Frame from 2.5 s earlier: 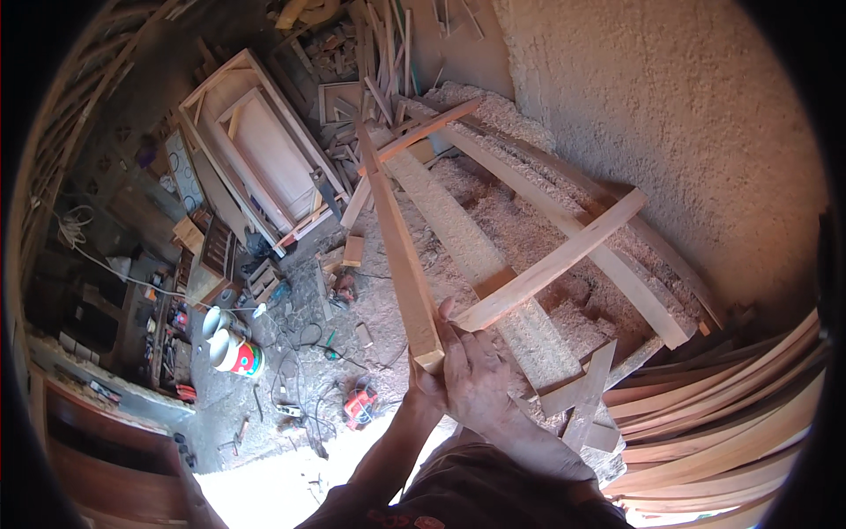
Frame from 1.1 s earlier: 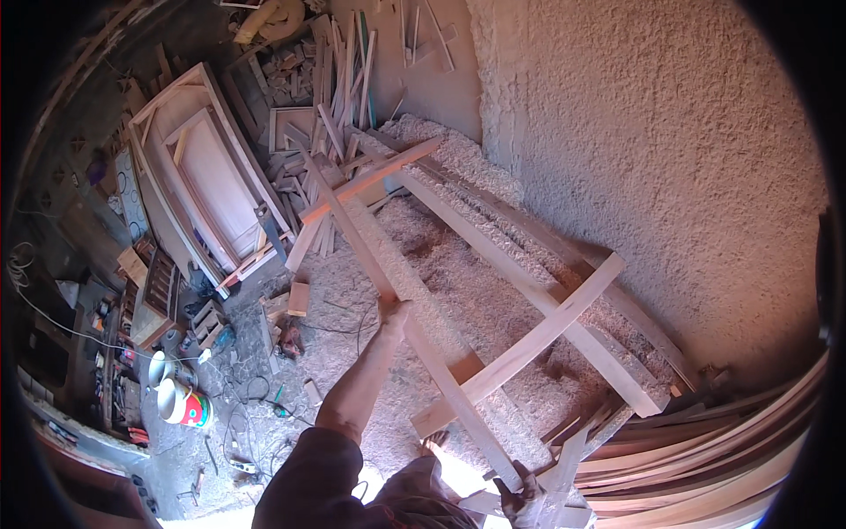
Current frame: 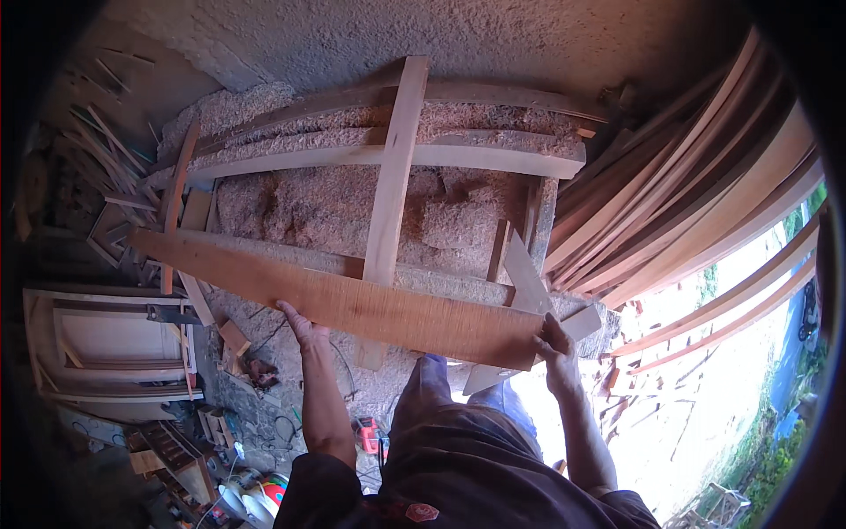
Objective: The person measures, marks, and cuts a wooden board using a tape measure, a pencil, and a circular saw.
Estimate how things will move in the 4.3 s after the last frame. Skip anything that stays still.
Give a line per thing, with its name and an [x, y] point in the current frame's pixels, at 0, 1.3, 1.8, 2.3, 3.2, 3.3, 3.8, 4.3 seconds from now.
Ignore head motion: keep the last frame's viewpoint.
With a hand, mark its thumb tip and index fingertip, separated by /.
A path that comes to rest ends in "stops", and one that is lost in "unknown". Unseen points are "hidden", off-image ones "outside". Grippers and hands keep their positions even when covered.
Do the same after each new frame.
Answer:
long reddish wooden board: [346, 305] [336, 279] [327, 271] stops
wooden square cutting guide: [531, 296] [517, 333] [449, 306] [436, 300] [435, 301] [435, 301] [438, 300] [444, 307]
left hand: [274, 301]/[297, 286] [422, 312]/[412, 261] [428, 328]/[425, 267] [414, 317]/[420, 265] [412, 317]/[418, 264] [412, 317]/[419, 265] [414, 318]/[421, 265] [425, 309]/[416, 253]
right hand: [537, 339]/[543, 316] [521, 406]/[511, 407] [451, 368]/[443, 365] [434, 364]/[425, 366] [435, 364]/[426, 366] [437, 365]/[428, 365] [443, 366]/[435, 363] [491, 405]/[488, 402]

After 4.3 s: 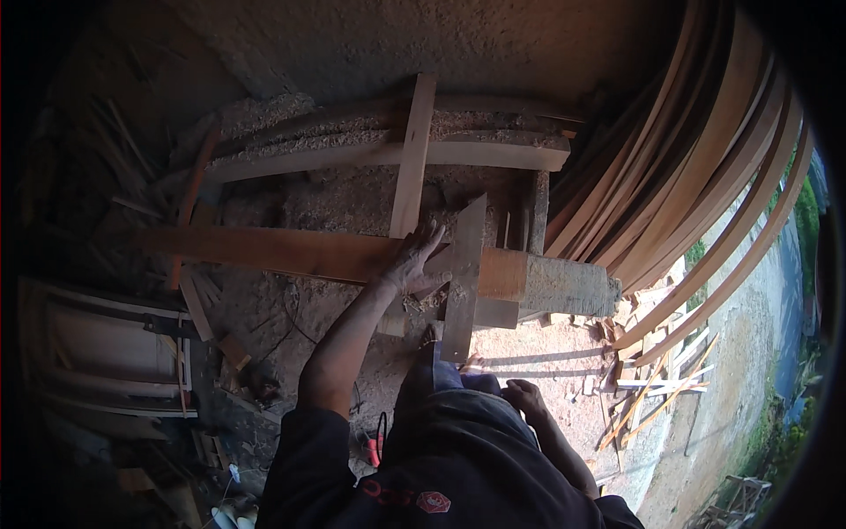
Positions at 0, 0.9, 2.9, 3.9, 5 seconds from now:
circular saw: [262, 381] [262, 381] [267, 386] [240, 403] [273, 401]
saw rip fence with wooden block: hidden hidden [270, 398] [264, 414] [299, 430]
left hand: [449, 274]/[440, 224] [361, 431]/[362, 429] [306, 421]/[309, 424] [286, 443]/[286, 445] [281, 412]/[282, 417]
right hand: [510, 382]/[506, 384] [461, 352]/[467, 352] [273, 383]/[269, 385] [231, 403]/[230, 406] [263, 399]/[254, 415]

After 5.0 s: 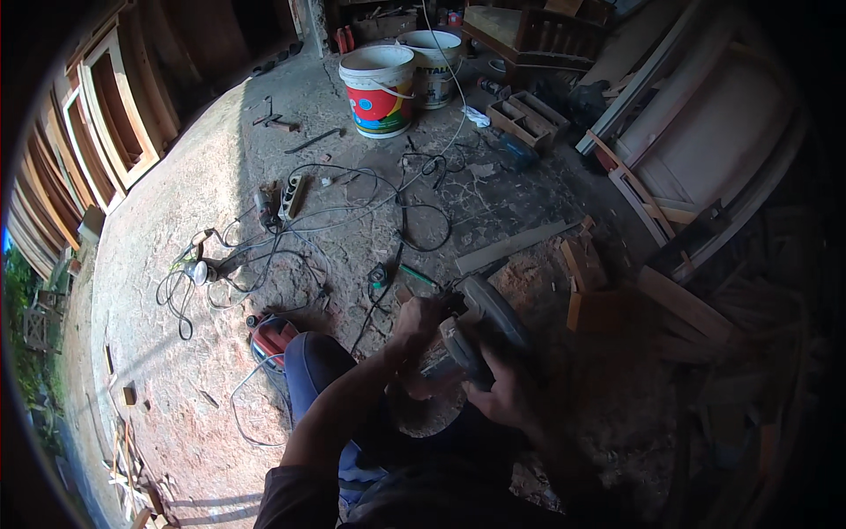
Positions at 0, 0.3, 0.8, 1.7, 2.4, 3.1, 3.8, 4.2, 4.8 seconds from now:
circular saw: [469, 344] [478, 348] [488, 337] [572, 332] [586, 334] outside hidden hidden hidden
saw rip fence with wooden block: [406, 296] [403, 306] [423, 303] [409, 298] [430, 300] [430, 300] [430, 300] hidden hidden
left hand: [450, 318]/[445, 305] [462, 322]/[464, 302] [429, 320]/[424, 313] [405, 295]/[408, 286] [473, 246]/[474, 245] [390, 451]/[398, 444] outside unknown
right hand: [474, 377]/[471, 325] [492, 385]/[491, 340] [496, 368]/[498, 331] [571, 355]/[589, 328] [578, 361]/[612, 333] outside/[685, 510] unknown

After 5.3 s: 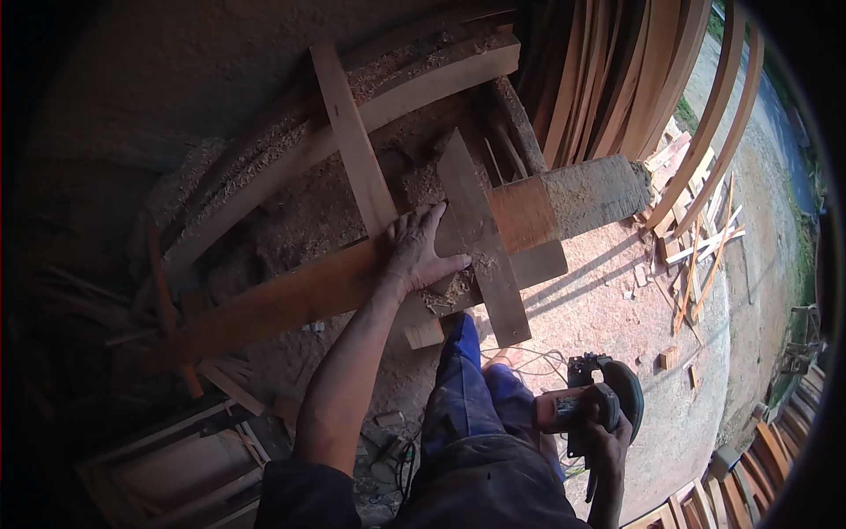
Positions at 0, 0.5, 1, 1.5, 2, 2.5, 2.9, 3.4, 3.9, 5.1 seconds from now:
long reddish wooden board: [352, 278] [352, 275] [341, 285] [331, 290] [350, 279] [346, 281] [340, 281] [326, 280] [303, 291] [305, 291]
wooden square cutting guide: [481, 241] [484, 238] [475, 248] [472, 249] [477, 234] [477, 225] [482, 232] [474, 229] [431, 243] [434, 238]
circular saw: [591, 403] [581, 390] [577, 386] [604, 371] [554, 329] [555, 320] [573, 334] [595, 356] [580, 362] [504, 309]
left hand: [462, 264]/[437, 202] [465, 268]/[439, 205] [451, 264]/[421, 208] [449, 263]/[417, 207] [459, 261]/[431, 208] [463, 262]/[436, 207] [462, 266]/[441, 205] [455, 260]/[434, 201] [416, 269]/[392, 214] [425, 264]/[391, 210]
right hand: [590, 412]/[590, 406] [575, 406]/[578, 395] [562, 404]/[570, 391] [579, 414]/[595, 385] [544, 381]/[558, 345] [547, 373]/[556, 344] [570, 378]/[576, 355] [596, 386]/[602, 368] [564, 403]/[577, 386] [495, 366]/[507, 349]

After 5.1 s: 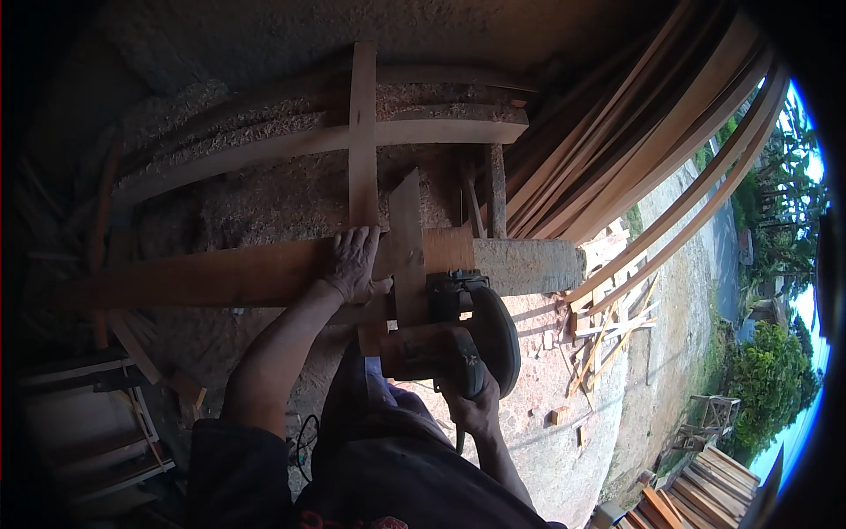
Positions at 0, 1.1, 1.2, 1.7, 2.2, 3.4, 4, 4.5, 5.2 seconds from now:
long reddish wooden board: [271, 274] [273, 274] [273, 274] [272, 274] [274, 273] [276, 272] [274, 268] [272, 273] [306, 254]
wooden square cutting guide: [408, 264] [410, 261] [410, 260] [410, 260] [409, 258] [414, 304] [411, 278] [403, 269] [365, 266]
circular saw: [457, 339] [458, 314] [458, 311] [458, 302] [459, 289] [456, 255] [455, 204] [569, 292] [519, 425]
left hand: [389, 284]/[375, 227] [389, 284]/[377, 233] [390, 284]/[377, 233] [397, 285]/[376, 233] [397, 278]/[378, 236] [377, 292]/[379, 246] [384, 290]/[377, 243] [381, 284]/[371, 229] [361, 272]/[349, 215]
right hand: [442, 383]/[452, 371] [444, 349]/[451, 338] [444, 347]/[451, 335] [443, 338]/[451, 326] [443, 323]/[451, 314] [445, 287]/[449, 275] [449, 223]/[450, 207] [578, 329]/[586, 316] [522, 431]/[538, 421]

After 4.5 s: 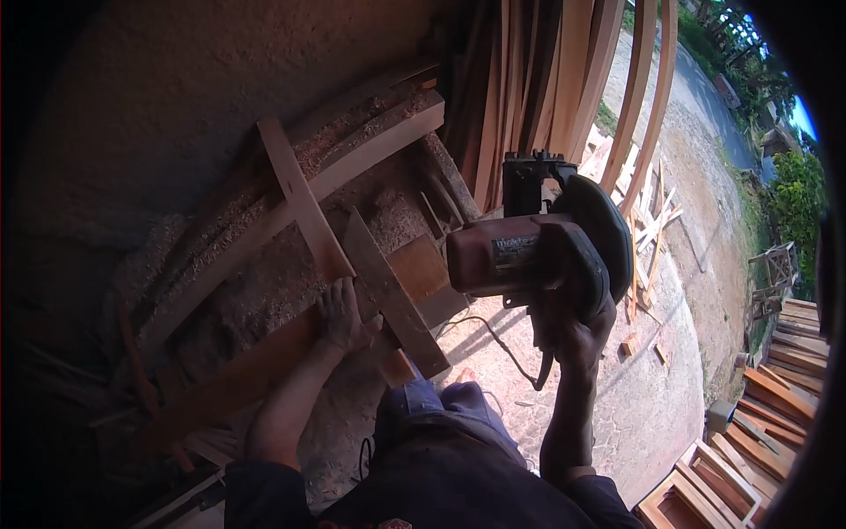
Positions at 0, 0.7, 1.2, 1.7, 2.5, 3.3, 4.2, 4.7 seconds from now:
long reddish wooden board: [284, 354] [301, 327] [338, 281] hidden hidden hidden hidden [307, 330]
wooden square cutting guide: [393, 296] [361, 309] [325, 300] hidden hidden hidden hidden [347, 317]
circular saw: [545, 247] [586, 378] [572, 347] [547, 327] [522, 327] stops
small white cigarette-like stick: hidden hidden hidden hidden hidden [493, 290] [549, 293] [551, 210]
left hand: [380, 319]/[347, 277] [358, 317]/[324, 274] [338, 317]/[302, 281] unknown
right hand: [554, 290]/[561, 271] [583, 388]/[596, 370] [542, 361]/[544, 345] [524, 343]/[521, 331] [487, 332]/[491, 329] [490, 286]/[491, 288] [547, 301]/[550, 299] [560, 220]/[557, 216]

